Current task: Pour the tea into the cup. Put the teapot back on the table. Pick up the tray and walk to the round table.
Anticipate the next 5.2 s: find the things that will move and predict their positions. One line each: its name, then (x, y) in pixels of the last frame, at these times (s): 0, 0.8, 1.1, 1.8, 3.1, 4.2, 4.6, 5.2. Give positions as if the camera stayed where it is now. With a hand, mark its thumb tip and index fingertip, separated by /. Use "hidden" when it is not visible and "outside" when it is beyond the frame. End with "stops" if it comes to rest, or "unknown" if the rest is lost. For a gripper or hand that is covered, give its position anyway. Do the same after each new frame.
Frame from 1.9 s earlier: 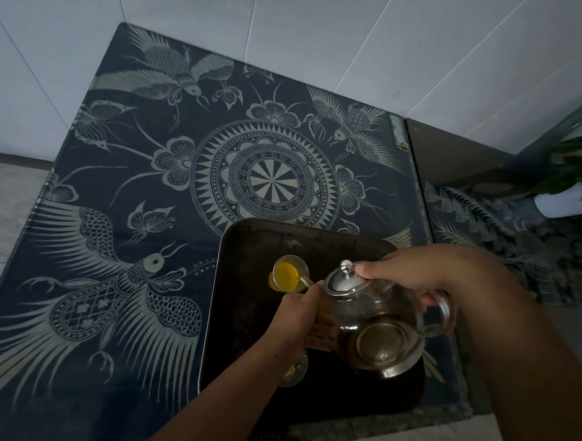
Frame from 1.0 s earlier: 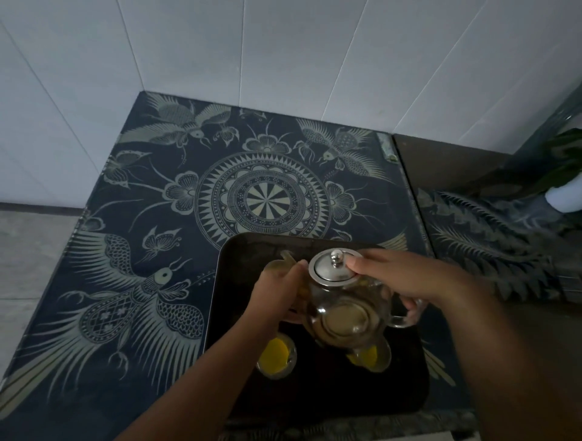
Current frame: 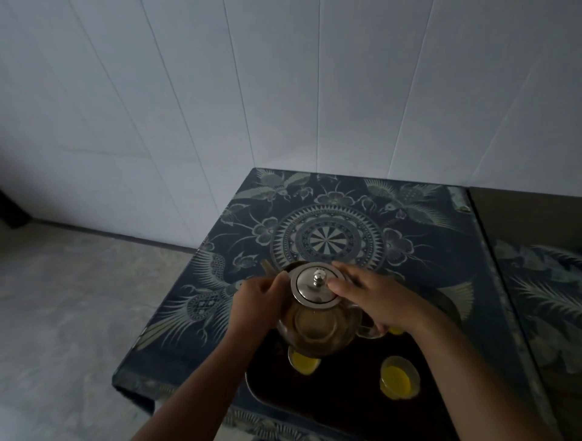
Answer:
glass teapot with metal lid: (318, 311) (221, 291) (217, 297) (220, 306) (218, 305) stops
left hand: (287, 269)/(281, 300) (213, 259)/(213, 271) (214, 267)/(212, 274) (218, 275)/(220, 280) (232, 272)/(234, 279) (280, 304)/(281, 300) (310, 319)/(306, 310) (295, 306)/(280, 285)
right hand: (329, 276)/(333, 255) (215, 267)/(245, 257) (211, 276)/(241, 268) (213, 292)/(239, 283) (205, 294)/(231, 304) (305, 325)/(320, 316) (380, 334)/(395, 324) (425, 331)/(454, 325)

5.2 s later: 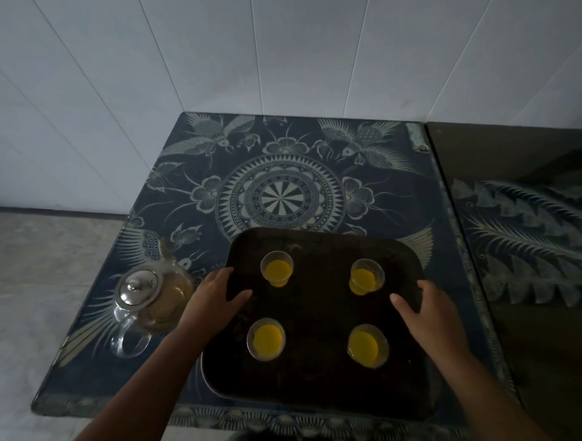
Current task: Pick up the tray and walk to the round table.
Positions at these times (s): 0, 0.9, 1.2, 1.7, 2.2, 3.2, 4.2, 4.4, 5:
dark rectangular serving tray: (318, 316) (318, 316) (320, 314) (321, 312) (328, 296) (357, 261) (275, 292) (158, 336) outside
clear plastic cup of tea: (277, 269) (277, 269) (277, 268) (276, 267) (276, 242) (277, 176) (143, 192) outside hidden
clear plastic cup of tea: (366, 276) (366, 276) (367, 277) (367, 274) (375, 248) (426, 181) (343, 164) (209, 187) hidden
clear plastic cup of tea: (266, 339) (266, 339) (266, 342) (266, 339) (264, 318) (260, 280) (113, 355) outside hidden
clear plastic cup of tea: (367, 346) (367, 346) (369, 348) (369, 345) (381, 322) (451, 282) (390, 324) (224, 390) hidden
left hand: (250, 288)/(230, 264) (237, 292)/(223, 268) (228, 291)/(222, 270) (227, 292)/(220, 270) (221, 269)/(214, 246) (193, 222)/(201, 184) (34, 280)/(23, 236) outside unknown
right hand: (392, 294)/(419, 281) (408, 313)/(431, 292) (411, 314)/(431, 293) (417, 310)/(432, 288) (435, 288)/(449, 260) (516, 239)/(520, 200) (467, 220)/(451, 182) (350, 210)/(334, 173) outside

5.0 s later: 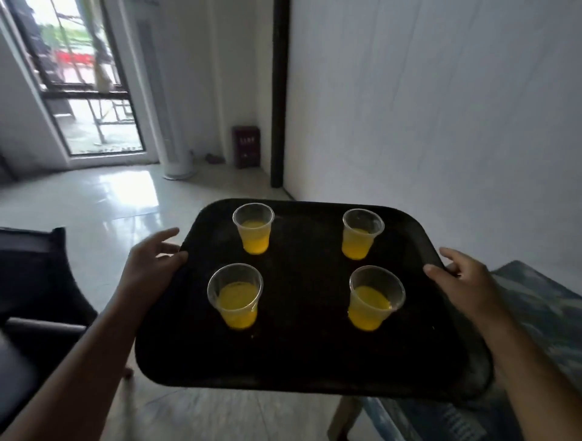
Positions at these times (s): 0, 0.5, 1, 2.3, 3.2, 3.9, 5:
dark rectangular serving tray: (313, 294) (122, 323) outside hidden hidden outside outside
clear plastic cup of tea: (254, 227) outside outside hidden hidden hidden hidden
clear plastic cup of tea: (361, 233) (147, 236) outside hidden hidden outside outside
clear plastic cup of tea: (236, 295) outside outside hidden hidden hidden hidden
clear plastic cup of tea: (374, 296) (187, 288) (24, 348) outside outside outside outside
left hand: (183, 259)/(179, 233) outside unknown
right hand: (426, 268)/(437, 253) (223, 239)/(224, 223) (70, 269)/(41, 268) outside outside outside outside

